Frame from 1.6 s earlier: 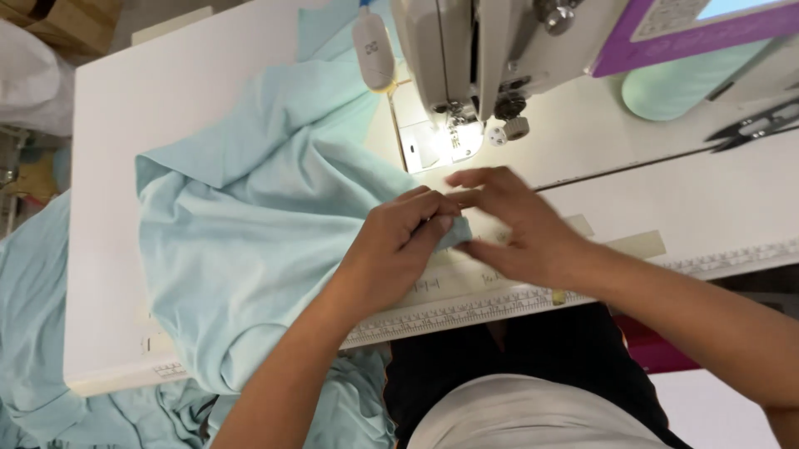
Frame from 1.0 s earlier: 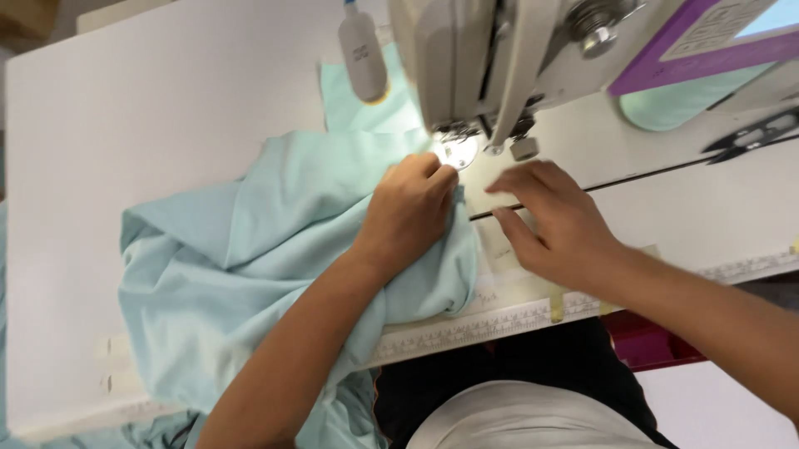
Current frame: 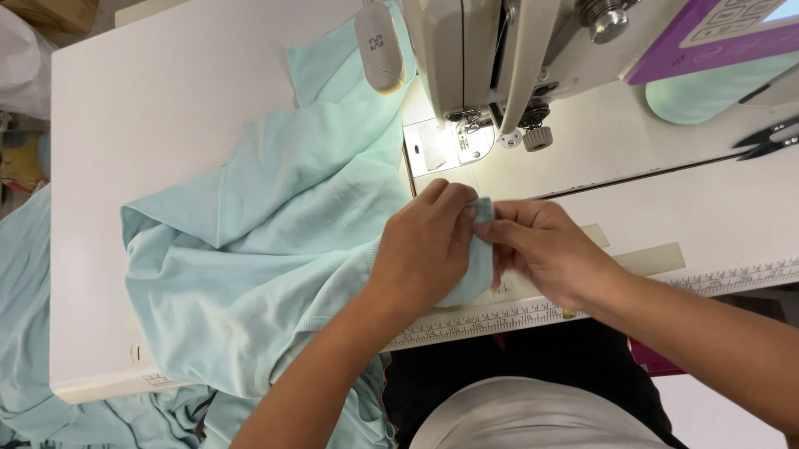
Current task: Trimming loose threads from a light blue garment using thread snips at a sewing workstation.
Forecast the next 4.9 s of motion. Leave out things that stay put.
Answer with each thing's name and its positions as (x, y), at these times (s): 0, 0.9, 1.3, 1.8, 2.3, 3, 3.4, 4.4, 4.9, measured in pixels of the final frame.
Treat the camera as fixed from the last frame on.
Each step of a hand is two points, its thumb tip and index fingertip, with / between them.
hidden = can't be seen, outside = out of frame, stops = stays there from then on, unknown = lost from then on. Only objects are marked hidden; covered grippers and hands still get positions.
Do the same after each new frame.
light blue garment: (297, 222) (288, 190) (284, 190) (287, 188) (283, 195) (286, 195) (286, 197) (273, 235) (299, 215)
left hand: (468, 209)/(473, 204) (465, 206)/(471, 197) (478, 255)/(472, 246) (472, 252)/(476, 251) (452, 189)/(456, 176) (420, 162)/(429, 143) (427, 168)/(432, 170) (417, 216)/(417, 207) (457, 207)/(464, 211)
right hand: (480, 222)/(469, 242) (491, 195)/(484, 195) (499, 222)/(488, 207) (499, 215)/(491, 212) (469, 180)/(442, 174) (438, 179)/(450, 193) (455, 181)/(447, 193) (428, 223)/(417, 213) (484, 206)/(476, 213)

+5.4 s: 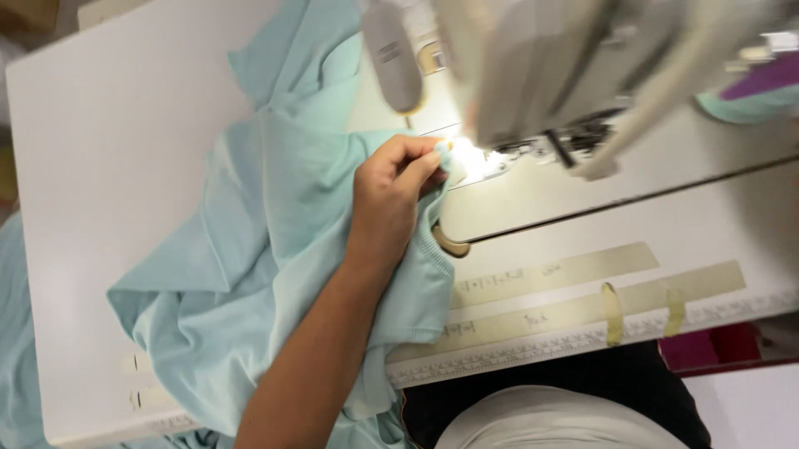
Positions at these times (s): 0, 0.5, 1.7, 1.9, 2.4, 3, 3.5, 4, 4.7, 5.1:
light blue garment: (297, 243) (278, 248) (281, 242) (282, 241) (282, 242) (282, 238) (289, 236) stops
black thread snips: hidden (576, 207) (503, 180) (505, 177) (501, 182) (499, 183) (502, 188) (499, 192) (513, 200) (524, 200)
left hand: (437, 157)/(443, 160) (433, 170)/(438, 175) (453, 182)/(456, 191) (453, 183)/(459, 192) (454, 184)/(461, 190) (460, 190)/(452, 197) (450, 188)/(453, 194) (451, 190)/(452, 197) (453, 196)/(456, 197) (462, 190)/(462, 191)
right hand: (763, 157)/(755, 173) (608, 224)/(571, 187) (487, 185)/(506, 177) (491, 185)/(501, 166) (487, 187)/(499, 174) (478, 192)/(493, 204) (484, 197)/(483, 197) (483, 200)/(481, 194) (489, 207)/(480, 199) (477, 205)/(479, 218)

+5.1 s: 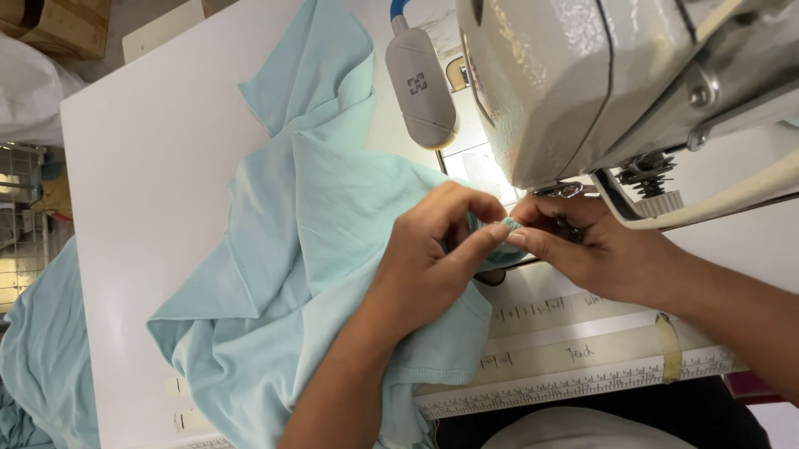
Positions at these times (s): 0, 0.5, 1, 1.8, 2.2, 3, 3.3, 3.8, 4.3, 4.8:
black thread snips: (568, 229) (565, 219) (547, 214) (548, 216) (548, 219) (597, 242) (568, 253) (590, 231) (593, 244) (594, 225)
left hand: (497, 224)/(498, 225) (494, 223)/(488, 228) (494, 217)/(502, 214) (498, 220)/(504, 222) (498, 220)/(507, 220) (503, 221)/(510, 217) (510, 225)/(511, 233) (507, 222)/(511, 221) (511, 223)/(513, 221) (515, 224)/(516, 224)
right hand: (514, 234)/(516, 246) (521, 221)/(534, 232) (538, 234)/(538, 200) (538, 229)/(548, 203) (536, 234)/(538, 214) (540, 238)/(542, 217) (538, 223)/(531, 217) (543, 222)/(542, 213) (545, 224)/(539, 217) (549, 217)/(548, 220)

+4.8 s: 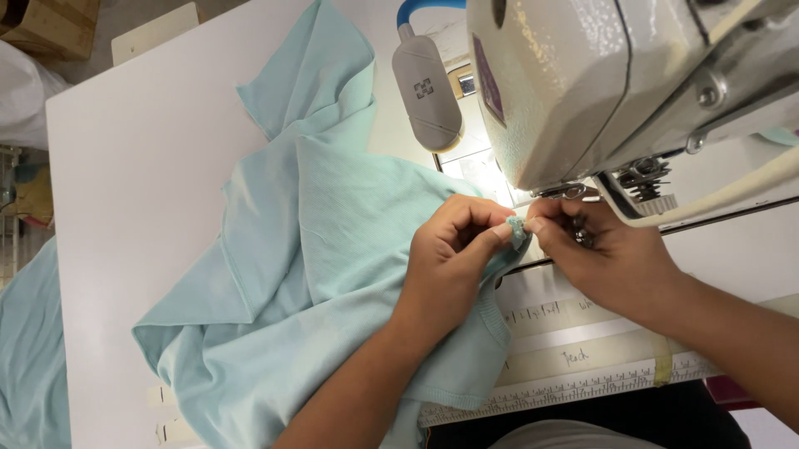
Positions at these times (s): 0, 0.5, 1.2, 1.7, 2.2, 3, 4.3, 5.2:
black thread snips: (582, 232) (570, 241) (555, 286) (540, 231) (542, 275) (578, 229) (575, 230) (570, 229)
left hand: (507, 230)/(508, 229) (502, 223)/(505, 232) (500, 221)/(503, 227) (490, 217)/(495, 215) (503, 227)/(506, 229) (516, 241)/(518, 242) (495, 236)/(497, 245) (495, 239)/(498, 253)
right hand: (539, 224)/(538, 227) (526, 225)/(524, 230) (522, 246)/(525, 248) (522, 252)/(525, 221) (527, 239)/(534, 236) (540, 222)/(538, 240) (533, 237)/(529, 226) (524, 241)/(510, 250)

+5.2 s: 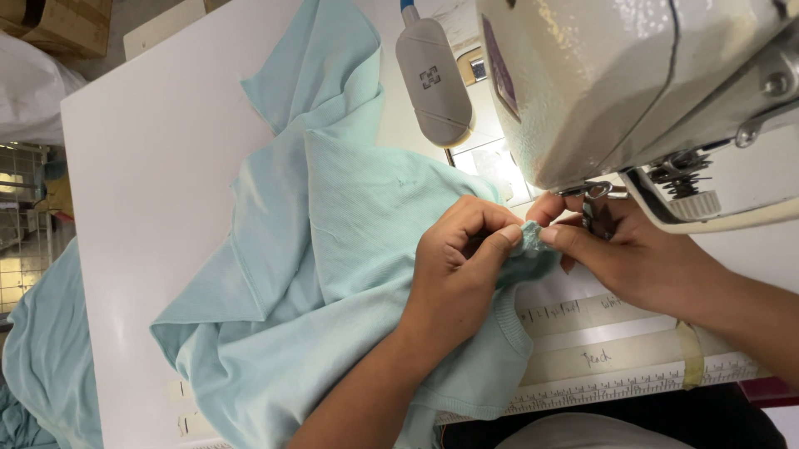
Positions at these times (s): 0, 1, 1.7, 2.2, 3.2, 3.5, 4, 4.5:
black thread snips: (594, 217) (607, 207) (598, 222) (595, 214) (566, 263) (562, 264) (562, 263) (582, 229)
left hand: (513, 229)/(516, 243) (468, 227)/(471, 221) (516, 233)/(513, 246) (510, 230)/(512, 237) (491, 214)/(504, 212) (496, 216)/(506, 213) (504, 218)/(517, 219) (513, 223)/(515, 228)
right hand: (544, 230)/(529, 240) (548, 224)/(537, 207) (537, 234)/(538, 258) (535, 229)/(539, 234) (541, 231)/(533, 281) (541, 231)/(535, 278) (540, 229)/(539, 275) (536, 235)/(527, 205)

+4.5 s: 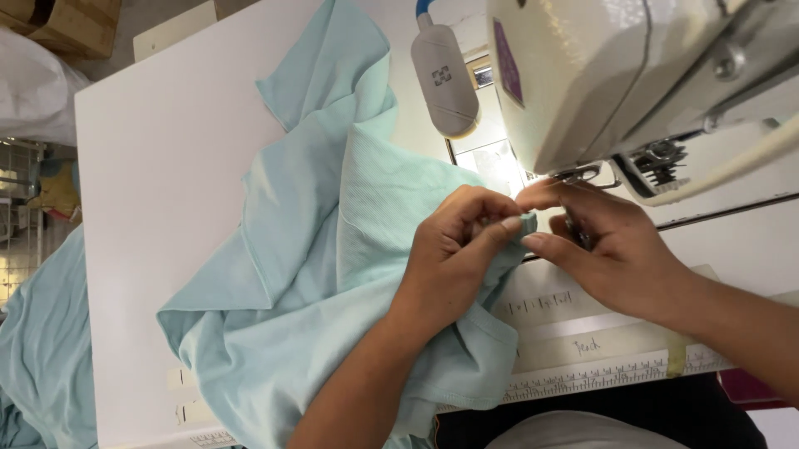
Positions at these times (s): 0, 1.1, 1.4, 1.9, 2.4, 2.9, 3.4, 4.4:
black thread snips: (577, 229) (594, 228) (588, 214) (569, 267) stops
left hand: (513, 221)/(514, 226) (502, 211)/(507, 211) (512, 220)/(520, 222) (500, 220)/(508, 227) (500, 221)/(506, 226) (502, 224)/(508, 232) (505, 222)/(514, 221) (510, 229)/(518, 234)
right hand: (533, 235)/(525, 207) (544, 230)/(546, 219) (543, 218)/(534, 232) (542, 234)/(538, 278) (541, 233)/(542, 281) (539, 232)/(538, 281) (543, 235)/(544, 280) (543, 235)/(547, 280)

